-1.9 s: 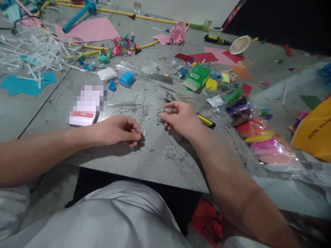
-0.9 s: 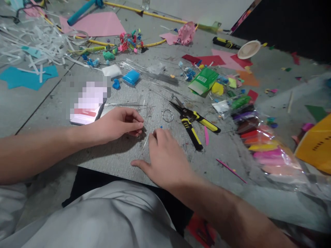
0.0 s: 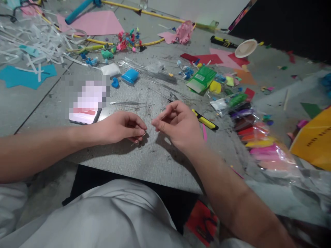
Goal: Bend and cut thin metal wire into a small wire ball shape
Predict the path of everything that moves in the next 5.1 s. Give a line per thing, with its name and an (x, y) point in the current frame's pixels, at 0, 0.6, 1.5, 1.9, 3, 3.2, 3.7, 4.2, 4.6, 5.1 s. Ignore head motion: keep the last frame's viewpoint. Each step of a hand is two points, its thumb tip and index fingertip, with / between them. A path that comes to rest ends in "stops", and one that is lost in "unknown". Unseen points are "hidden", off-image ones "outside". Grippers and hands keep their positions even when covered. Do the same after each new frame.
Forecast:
thin silver wire strands: (147, 132) (150, 133) (153, 124) (151, 130) (138, 112) (140, 111) (142, 116) (145, 114) (148, 105) (143, 110)
left hand: (148, 135)/(145, 133) (149, 143)/(148, 138) (152, 151)/(145, 142) (152, 152)/(144, 143) (148, 115)/(137, 113) (148, 113)/(136, 110) (153, 124)/(141, 123) (155, 131)/(142, 127) (156, 127)/(142, 125) (153, 124)/(140, 124)
right hand: (139, 121)/(167, 115) (140, 113)/(164, 107) (146, 106)/(143, 111) (148, 105)/(143, 111) (143, 100)/(152, 104) (129, 113)/(141, 115) (136, 107)/(147, 107) (147, 96)/(155, 98) (144, 105)/(150, 107) (138, 118)/(144, 118)

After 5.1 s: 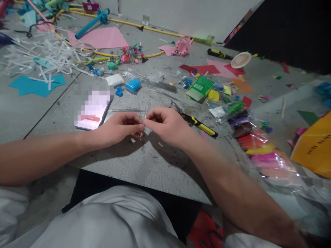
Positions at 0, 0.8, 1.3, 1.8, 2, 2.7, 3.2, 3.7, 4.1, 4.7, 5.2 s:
left hand: (155, 131)/(142, 130) (152, 129)/(141, 130) (145, 129)/(139, 131) (148, 136)/(141, 135) (149, 136)/(142, 134) (155, 137)/(144, 136) (156, 140)/(143, 139) (155, 140)/(143, 135) (148, 131)/(141, 129) (150, 133)/(142, 129) (148, 130)/(143, 119)
right hand: (141, 125)/(147, 125) (137, 121)/(143, 115) (138, 122)/(142, 125) (139, 107)/(151, 85) (141, 107)/(156, 79) (141, 108)/(151, 93) (136, 113)/(150, 95) (138, 115)/(146, 98) (141, 153)/(129, 101) (143, 138)/(132, 97) (143, 137)/(136, 97)

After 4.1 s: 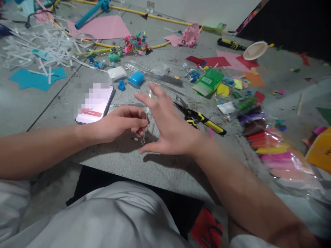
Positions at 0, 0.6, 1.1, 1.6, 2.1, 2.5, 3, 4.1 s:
left hand: (151, 127)/(145, 126) (153, 129)/(145, 125) (152, 126)/(146, 114) (148, 126)/(147, 114) (150, 131)/(149, 123) (150, 132)/(150, 122) (153, 134)/(150, 120) (146, 120)/(142, 115)
right hand: (143, 150)/(132, 95) (146, 134)/(135, 91) (146, 133)/(139, 90) (148, 133)/(139, 88) (140, 107)/(156, 108) (143, 103)/(163, 89) (149, 102)/(158, 91) (154, 105)/(150, 95)

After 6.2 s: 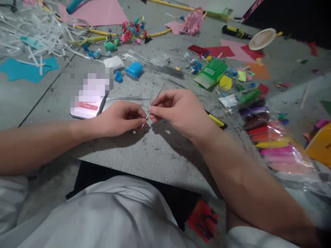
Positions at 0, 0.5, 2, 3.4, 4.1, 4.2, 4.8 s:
yellow and black wire cutters: (213, 118) (213, 118) (194, 114) (179, 124) (177, 126) (178, 125) (201, 111)
left hand: (151, 126)/(145, 125) (153, 128)/(145, 126) (152, 124)/(145, 117) (149, 125)/(142, 121) (152, 125)/(139, 120) (153, 125)/(140, 118) (147, 120)/(144, 113)
right hand: (130, 110)/(153, 108) (130, 110)/(151, 109) (192, 125)/(196, 119) (182, 135)/(173, 122) (176, 135)/(170, 128) (177, 133)/(171, 124) (195, 115)/(204, 109)

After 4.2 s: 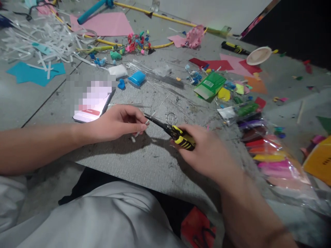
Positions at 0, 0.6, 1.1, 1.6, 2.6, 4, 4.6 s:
small round wire ball frame: (171, 118) (171, 118) (171, 122) (162, 112) (156, 121) (153, 126) (153, 130)
yellow and black wire cutters: (177, 134) (200, 121) (210, 130) stops
left hand: (152, 133)/(141, 125) (147, 127)/(145, 120) (149, 132)/(144, 125) (147, 129)/(143, 123) (148, 131)/(144, 127) (144, 130)/(141, 129) (144, 132)/(141, 131)
right hand: (176, 141)/(170, 132) (194, 124)/(203, 118) (164, 123)/(170, 116) (137, 111)/(160, 109) (134, 118)/(152, 116) (136, 124)/(148, 123) (135, 122)/(149, 125)

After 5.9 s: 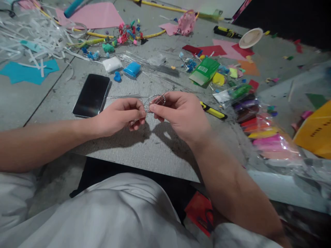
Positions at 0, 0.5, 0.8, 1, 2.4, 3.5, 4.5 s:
thin silver wire strands: (147, 110) (147, 109) (147, 108) (147, 107) (150, 108) (150, 105) (142, 94)
small round wire ball frame: (156, 103) (156, 102) (156, 101) (155, 100) hidden (171, 115) hidden
yellow and black wire cutters: (206, 108) (206, 108) (206, 108) (206, 108) (206, 108) (197, 110) (170, 107)
left hand: (150, 119)/(141, 116) (148, 115)/(140, 114) (150, 113)/(140, 110) (147, 114)/(139, 112) (150, 117)/(142, 115) (151, 115)/(142, 115) (146, 102)/(138, 102)
right hand: (138, 106)/(149, 108) (138, 105)/(149, 108) (140, 105)/(148, 106) (141, 106)/(148, 104) (145, 104)/(153, 109) (190, 126)/(201, 112) (171, 120)/(166, 106)

